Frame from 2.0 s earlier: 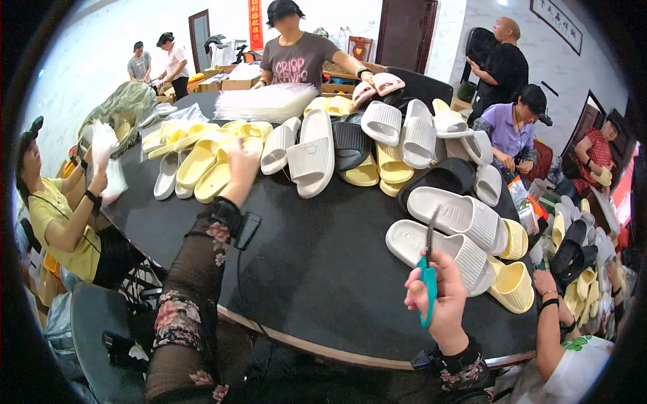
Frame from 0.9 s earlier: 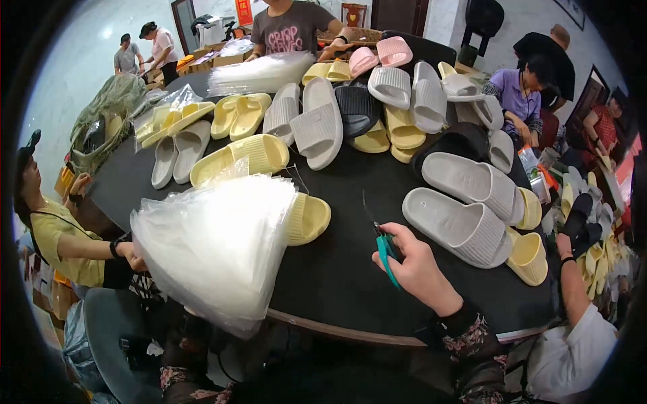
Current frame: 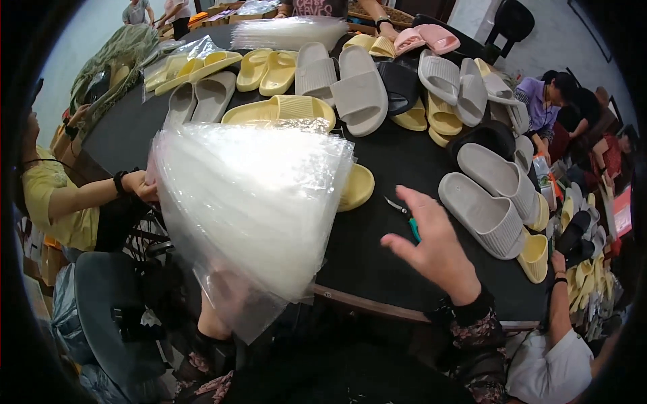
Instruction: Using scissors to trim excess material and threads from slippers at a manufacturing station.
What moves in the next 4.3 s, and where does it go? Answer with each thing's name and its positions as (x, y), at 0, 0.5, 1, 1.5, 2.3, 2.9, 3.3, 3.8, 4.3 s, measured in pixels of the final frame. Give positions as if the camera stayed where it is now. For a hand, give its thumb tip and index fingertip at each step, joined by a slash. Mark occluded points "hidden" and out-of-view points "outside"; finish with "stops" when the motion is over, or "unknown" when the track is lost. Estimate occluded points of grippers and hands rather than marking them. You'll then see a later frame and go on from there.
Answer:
stack of clear plastic bags: (253, 212) (245, 206) (249, 200) (437, 179) (600, 255) (550, 261) (554, 263) stops
left hand: (236, 226)/(240, 198) (206, 243)/(233, 215) (235, 236)/(240, 213) (454, 149)/(460, 137) (580, 239)/(581, 229) (531, 247)/(529, 246) (534, 251)/(531, 250) stops
right hand: (391, 239)/(404, 192) (282, 286)/(268, 257) (311, 296)/(308, 256) (426, 255)/(416, 223) (467, 280)/(469, 272) (452, 289)/(455, 280) (452, 290)/(453, 284) (450, 291)/(456, 273) (449, 292)/(460, 274)

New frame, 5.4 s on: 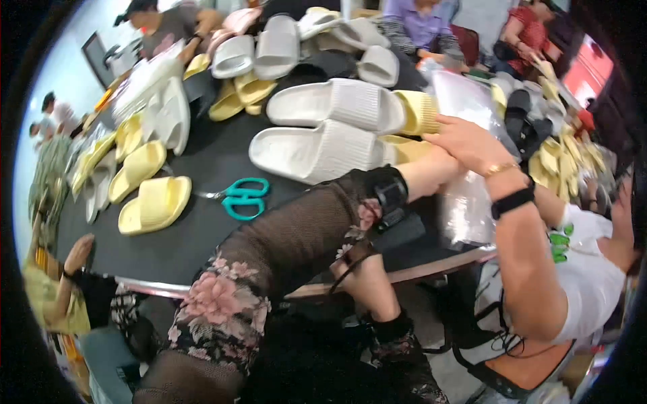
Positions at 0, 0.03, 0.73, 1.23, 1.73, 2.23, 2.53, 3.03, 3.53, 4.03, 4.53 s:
teal-handled scissors: (237, 197) (237, 197) (220, 207) (157, 190) (62, 207) (53, 227) (48, 242) (43, 266) hidden hidden hidden
stack of clear plastic bags: (467, 162) (460, 154) (503, 128) hidden hidden hidden hidden hidden hidden hidden hidden
left hand: (442, 147)/(439, 149) (447, 155)/(443, 157) (237, 230)/(237, 196) (199, 221)/(190, 177) (77, 221)/(68, 191) (61, 243)/(51, 216) (54, 252)/(45, 227) (122, 272)/(116, 262) (126, 270)/(122, 268) (125, 272)/(122, 269) (121, 278)/(119, 274)
right hand: (321, 258)/(323, 248) (320, 257)/(323, 248) (322, 248)/(320, 234) (334, 242)/(331, 231) (328, 243)/(325, 229) (333, 244)/(330, 232) (331, 244)/(328, 234) (331, 246)/(327, 231) (274, 235)/(259, 217) (165, 294)/(132, 266) (119, 340)/(74, 272)

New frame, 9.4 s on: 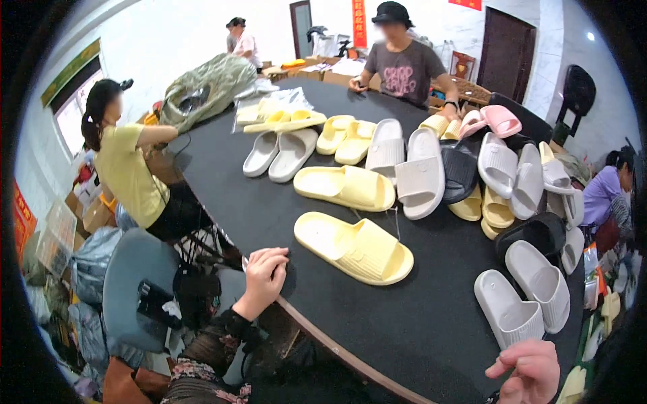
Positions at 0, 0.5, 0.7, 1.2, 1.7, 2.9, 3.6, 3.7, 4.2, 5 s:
left hand: (282, 263)/(283, 261) (281, 261)/(283, 258) (280, 261)/(282, 258) (236, 242)/(235, 235) (267, 251)/(266, 241) (262, 252)/(262, 243) (250, 243)/(252, 232) (246, 243)/(248, 232) (242, 241)/(246, 231) (233, 242)/(236, 232)
right hand: (506, 386)/(520, 355) (504, 403)/(515, 380) outside/(510, 386) outside/(513, 391) outside/(507, 391) outside/(494, 391) (567, 344)/(570, 336) (573, 356)/(574, 349) (564, 353)/(568, 346) unknown

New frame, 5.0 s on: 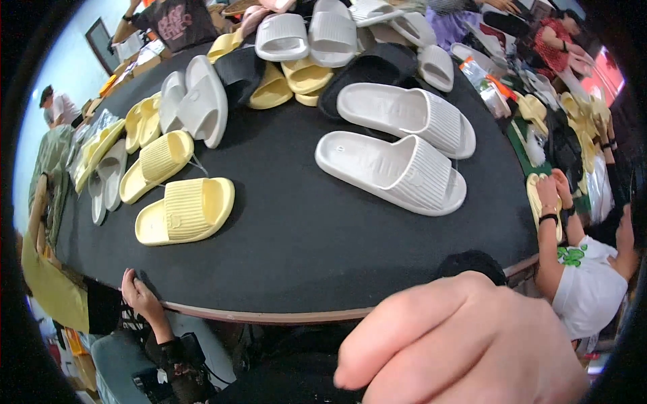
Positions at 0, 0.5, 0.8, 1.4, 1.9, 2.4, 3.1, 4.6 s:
left hand: (134, 281)/(130, 271) (143, 276)/(139, 265) (146, 278)/(142, 268) (149, 275)/(144, 265) (150, 275)/(146, 266) (150, 275)/(146, 267) (148, 273)/(146, 265) (128, 265)/(122, 251)
right hand: (513, 403)/outside outside outside outside outside (371, 397)/(361, 385) (366, 391)/(346, 393) (333, 361)/(304, 349)

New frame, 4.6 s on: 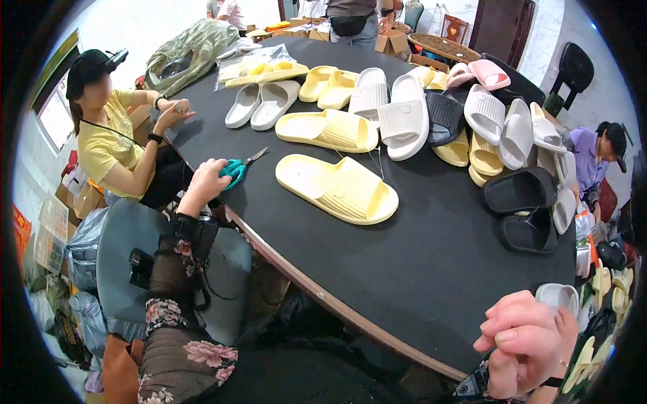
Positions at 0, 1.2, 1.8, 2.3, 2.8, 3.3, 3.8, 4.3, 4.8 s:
teal-handled scissors: (239, 169) (384, 308) (399, 319) (457, 284) (444, 262) (441, 260) (454, 267) (455, 259) (494, 252)
yellow ribbed slipper: (338, 189) (338, 189) (338, 189) (338, 189) (338, 189) (338, 189) (338, 189) (341, 180) (429, 235)
yellow ribbed slipper: (328, 130) (328, 130) (328, 130) (328, 130) (328, 130) (328, 130) (328, 130) (328, 130) (390, 219)
left hand: (224, 178)/(227, 163) (366, 333)/(379, 307) (369, 334)/(384, 316) (265, 246)/(271, 244) (279, 301)/(281, 287) (271, 300)/(278, 291) (244, 224)/(251, 220) (346, 142)/(345, 140) (430, 201)/(424, 215)
right hand: (495, 351)/(504, 333) (355, 350)/(409, 292) (358, 346)/(405, 293) (422, 309)/(455, 260) (427, 282)/(452, 252) (425, 283)/(444, 252) (436, 305)/(449, 247) (441, 280)/(445, 245) (483, 266)/(488, 234)

